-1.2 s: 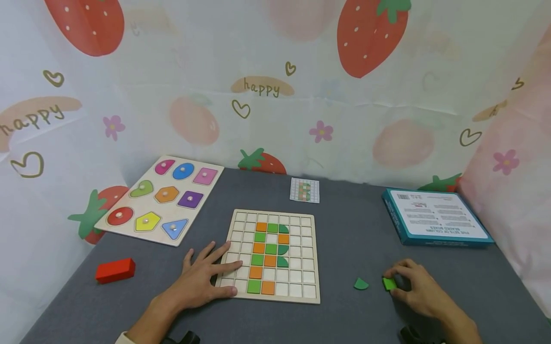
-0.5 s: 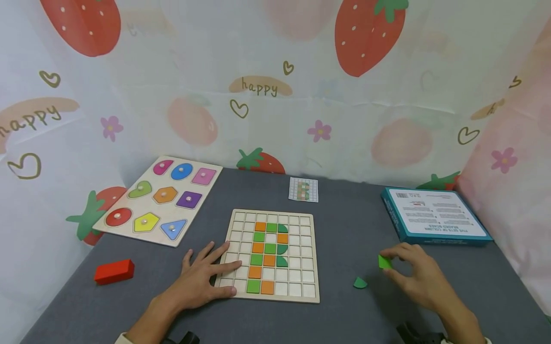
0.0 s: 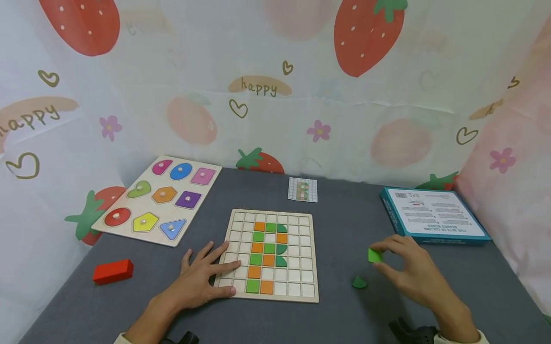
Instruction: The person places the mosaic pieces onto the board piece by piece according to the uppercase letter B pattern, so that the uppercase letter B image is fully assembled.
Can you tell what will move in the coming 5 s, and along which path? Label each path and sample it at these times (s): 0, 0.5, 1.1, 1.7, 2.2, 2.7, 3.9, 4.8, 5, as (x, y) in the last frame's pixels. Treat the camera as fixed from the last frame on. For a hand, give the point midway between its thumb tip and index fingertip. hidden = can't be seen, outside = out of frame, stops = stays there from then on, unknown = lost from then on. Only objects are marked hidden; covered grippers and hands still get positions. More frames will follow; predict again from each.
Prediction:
light green square tile: (375, 255) (353, 250) (327, 250) (301, 256) (287, 263) (281, 271) stops
right hand: (361, 252) (341, 246) (317, 246) (294, 251) (281, 259) (276, 264) (298, 260) (345, 266) (347, 271)

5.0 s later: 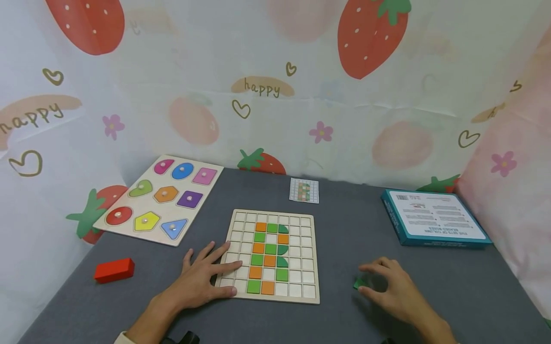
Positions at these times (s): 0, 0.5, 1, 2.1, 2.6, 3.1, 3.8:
dark green quarter-circle tile: (359, 284) (360, 284) (360, 282) (319, 269) (294, 273) (285, 278) (282, 286)
right hand: (348, 272) (346, 278) (346, 274) (307, 264) (285, 268) (276, 273) (274, 282)

